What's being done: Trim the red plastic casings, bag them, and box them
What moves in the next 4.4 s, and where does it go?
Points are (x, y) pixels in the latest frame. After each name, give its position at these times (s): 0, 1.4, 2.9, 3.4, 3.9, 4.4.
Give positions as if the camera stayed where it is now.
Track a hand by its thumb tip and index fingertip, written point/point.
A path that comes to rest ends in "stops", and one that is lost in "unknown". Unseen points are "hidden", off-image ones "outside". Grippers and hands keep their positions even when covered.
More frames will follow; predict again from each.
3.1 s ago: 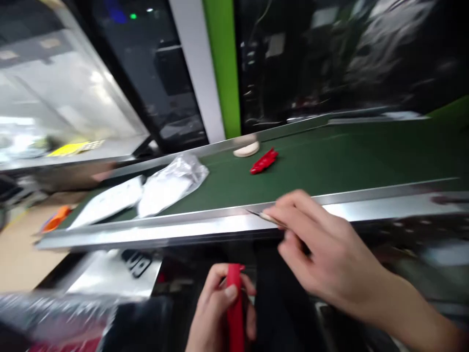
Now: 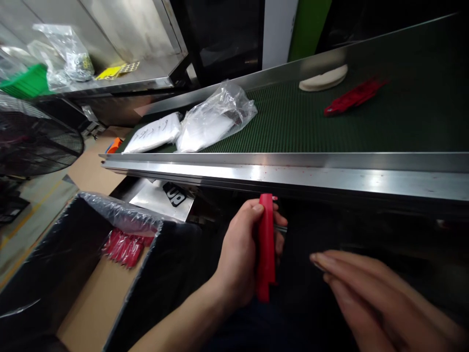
red plastic casing: (266, 246) (263, 283) (253, 287) (254, 291) (257, 296) (260, 305)
trimming knife with pale handle: (320, 264) (289, 240) (287, 243) (292, 250) (325, 252) (342, 230)
left hand: (261, 205)/(277, 212) (289, 260)/(280, 248) (271, 271)/(280, 255) (269, 263)/(282, 256) (266, 267)/(280, 264) (262, 273)/(277, 282)
right hand: (327, 280)/(312, 258) (315, 263)/(294, 239) (308, 263)/(291, 242) (312, 266)/(297, 251) (307, 263)/(292, 248) (338, 254)/(340, 226)

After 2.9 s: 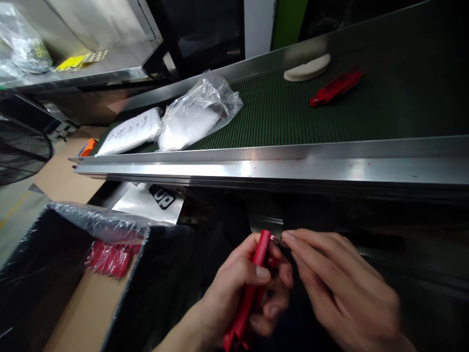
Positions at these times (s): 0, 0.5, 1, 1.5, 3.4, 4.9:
red plastic casing: (249, 290) (251, 294) (255, 299) (258, 307) (273, 121) (273, 121)
red plastic casing: (337, 88) (337, 88) (337, 88) (337, 88) (252, 187) (292, 266)
trimming knife with pale handle: (282, 242) (288, 249) (321, 248) (336, 224) hidden (351, 249)
left hand: (267, 274)/(275, 255) (264, 266)/(277, 256) (262, 271)/(277, 266) (258, 274)/(274, 284) (206, 197)/(295, 182) (269, 266)/(269, 246)
right hand: (304, 260)/(286, 241) (308, 263)/(293, 250) (303, 260)/(288, 248) (333, 247)/(335, 220) (339, 246)/(352, 226) (315, 234)/(306, 226)

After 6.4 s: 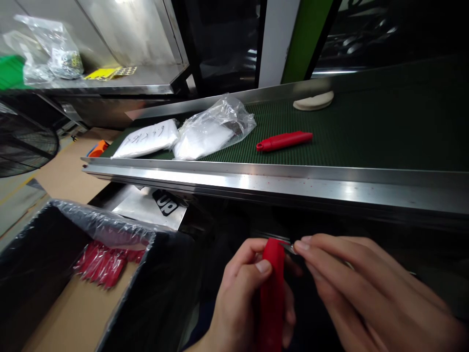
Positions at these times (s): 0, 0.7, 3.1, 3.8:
red plastic casing: (272, 294) (273, 297) (253, 277) (265, 296)
trimming knife with pale handle: (295, 250) (295, 252) hidden (331, 265)
left hand: (266, 261)/(285, 262) (267, 261)/(286, 263) (269, 242)/(266, 238) (295, 283)/(284, 272)

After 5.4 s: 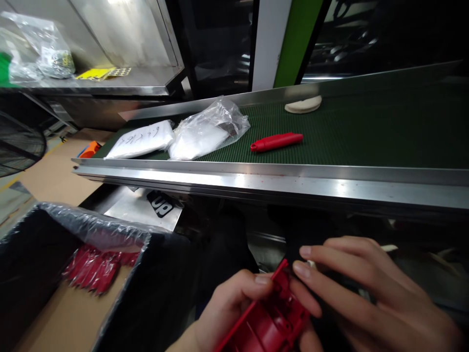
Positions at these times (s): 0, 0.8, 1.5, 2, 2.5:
red plastic casing: (265, 319) (259, 322) (245, 252) (241, 248) (230, 243)
trimming knife with pale handle: (341, 257) (332, 279) (292, 298) hidden hidden
left hand: (260, 274)/(301, 312) (265, 280)/(296, 311) (237, 217)/(256, 212) (233, 212)/(250, 208) (221, 208)/(238, 203)
right hand: (331, 286)/(297, 274) (316, 275)/(300, 251) (303, 307)/(276, 294) unknown

